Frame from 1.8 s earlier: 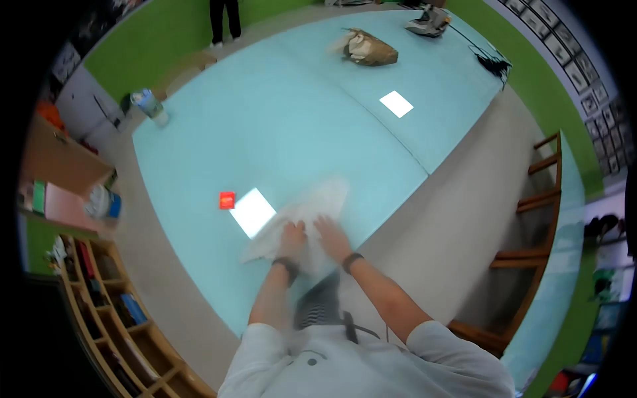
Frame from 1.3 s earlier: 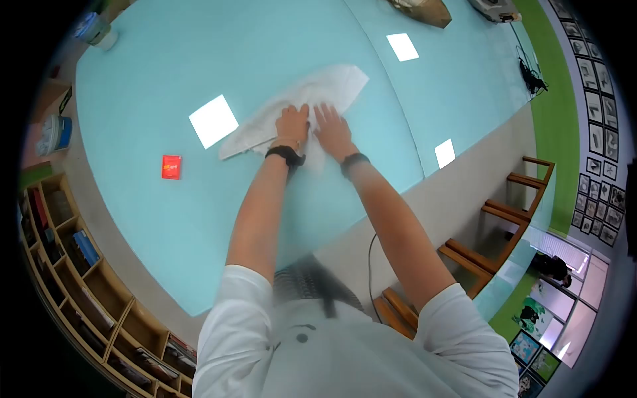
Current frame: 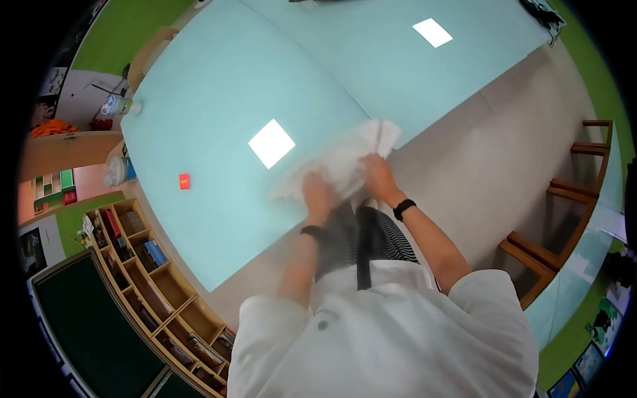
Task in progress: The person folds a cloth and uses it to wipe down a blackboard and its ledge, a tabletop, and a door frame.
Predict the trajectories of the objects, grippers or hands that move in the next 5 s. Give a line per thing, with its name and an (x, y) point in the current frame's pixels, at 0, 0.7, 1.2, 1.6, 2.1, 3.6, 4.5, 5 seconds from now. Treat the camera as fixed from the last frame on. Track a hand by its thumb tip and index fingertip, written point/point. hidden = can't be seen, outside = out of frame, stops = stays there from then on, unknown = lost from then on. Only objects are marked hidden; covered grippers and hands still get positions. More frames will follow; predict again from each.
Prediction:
white cloth: (340, 166) (317, 69) (301, 45) (312, 56) (393, 116) (331, 40) (451, 101) (450, 87)
left hand: (329, 185)/(323, 170) (313, 89)/(302, 70) (299, 55)/(291, 39) (305, 72)/(299, 53) (388, 140)/(377, 116) (321, 40)/(315, 29) (447, 115)/(442, 94) unknown
right hand: (362, 173)/(361, 159) (325, 75)/(329, 49) (307, 55)/(314, 31) (322, 70)/(322, 45) (407, 134)/(401, 106) (334, 46)/(332, 25) (461, 116)/(458, 100) unknown

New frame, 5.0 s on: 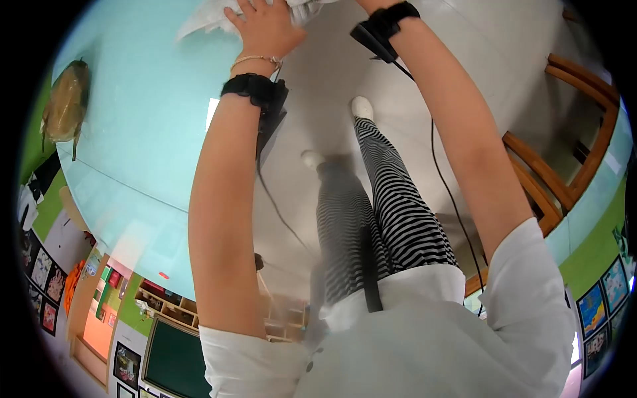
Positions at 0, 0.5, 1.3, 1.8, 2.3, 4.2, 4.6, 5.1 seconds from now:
white cloth: (212, 135) (195, 110) (226, 118) (257, 104) (289, 92) (292, 24) (212, 199) (195, 271)

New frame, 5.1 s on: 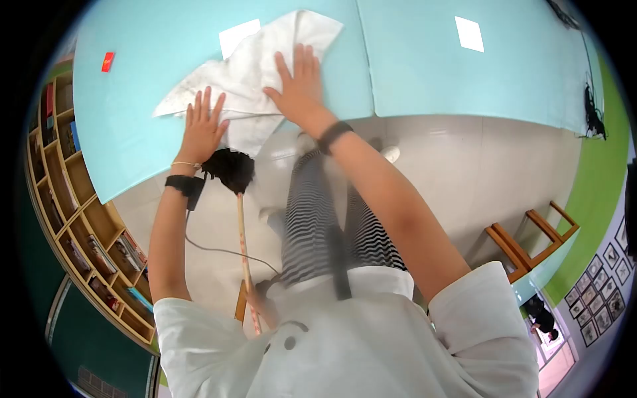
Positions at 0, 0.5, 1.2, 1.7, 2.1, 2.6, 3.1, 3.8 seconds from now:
white cloth: (251, 80) (233, 76) (113, 143) (103, 158) (99, 165) (70, 204) (54, 251) (50, 263)
right hand: (264, 88)/(278, 53) (251, 84)/(254, 46) (129, 147)/(123, 110) (116, 156)/(108, 122) (110, 157)/(101, 130) (75, 194)/(77, 189) (49, 245)/(50, 240) (47, 262)/(47, 263)

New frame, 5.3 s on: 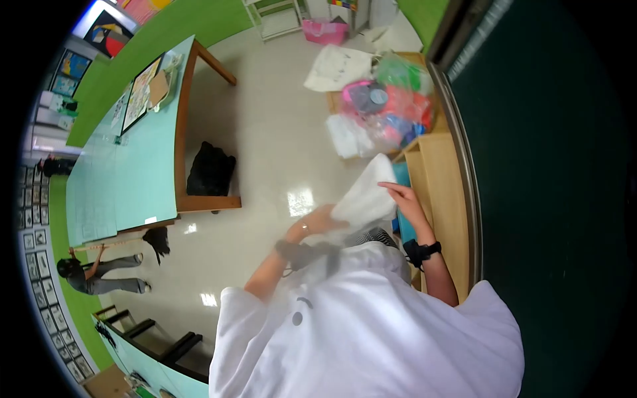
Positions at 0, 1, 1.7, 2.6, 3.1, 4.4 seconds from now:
white cloth: (362, 203) (189, 42) outside (179, 5) (166, 17) (115, 65)
left hand: (345, 226)/(344, 214) (183, 41)/(194, 39) outside (177, 6)/(173, 8) (163, 10)/(160, 12) (115, 59)/(114, 64)
right hand: (385, 191)/(379, 184) (193, 32)/(193, 28) outside outside (169, 8)/(170, 8) (109, 65)/(110, 66)

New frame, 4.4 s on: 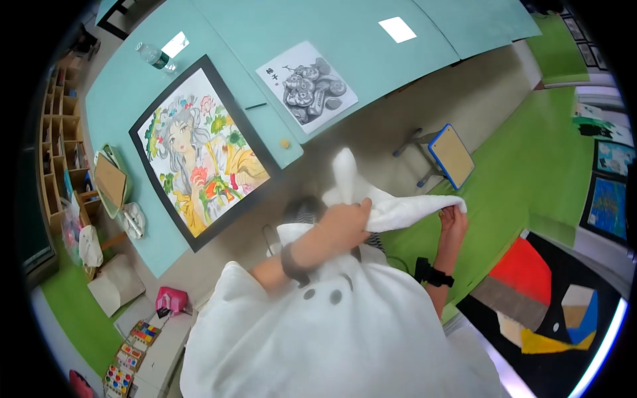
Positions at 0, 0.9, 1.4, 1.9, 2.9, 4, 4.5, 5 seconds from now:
white cloth: (383, 204) (411, 49) (385, 55) (376, 25) outside (387, 19) (308, 16) (361, 11)
left hand: (368, 233)/(363, 209) (409, 67)/(393, 40) (395, 79)/(385, 54) (384, 37)/(368, 16) outside (383, 27)/(384, 18) (319, 34)/(308, 20) (367, 21)/(364, 9)
right hand: (457, 205)/(451, 199) (425, 44)/(433, 32) (399, 74)/(402, 53) (384, 34)/(381, 10) outside (396, 28)/(397, 13) (315, 13)/(302, 3) (376, 8)/(375, 3)

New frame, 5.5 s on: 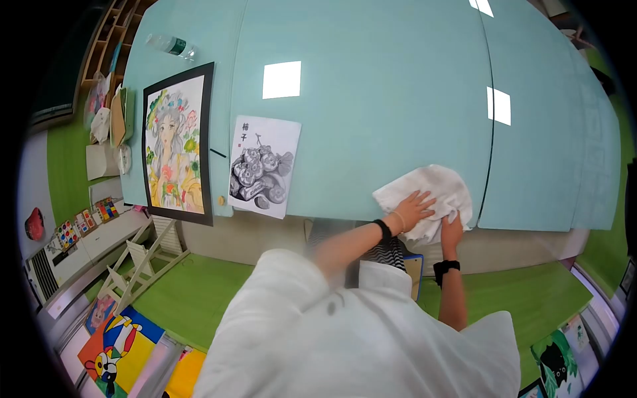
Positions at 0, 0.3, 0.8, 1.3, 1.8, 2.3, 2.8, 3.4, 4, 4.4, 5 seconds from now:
white cloth: (426, 199) (373, 191) (353, 176) (416, 189) (476, 145) (476, 113) (484, 101) (495, 118) (489, 187) (474, 206) (511, 214)
left hand: (417, 219)/(433, 210) (367, 219)/(377, 200) (352, 209)/(359, 181) (400, 202)/(411, 178) (474, 165)/(483, 139) (481, 140)/(490, 109) (493, 132)/(495, 97) (492, 144)/(494, 114) (491, 200)/(496, 182) (482, 217)/(486, 200) (583, 281)/(588, 264)
right hand: (444, 213)/(456, 208) (391, 196)/(399, 185) (370, 166)/(375, 164) (440, 195)/(442, 190) (498, 149)/(496, 151) (495, 108)/(496, 116) (500, 93)/(501, 100) (513, 120)/(508, 123) (505, 189)/(498, 187) (487, 202)/(482, 197) (523, 215)/(521, 212)

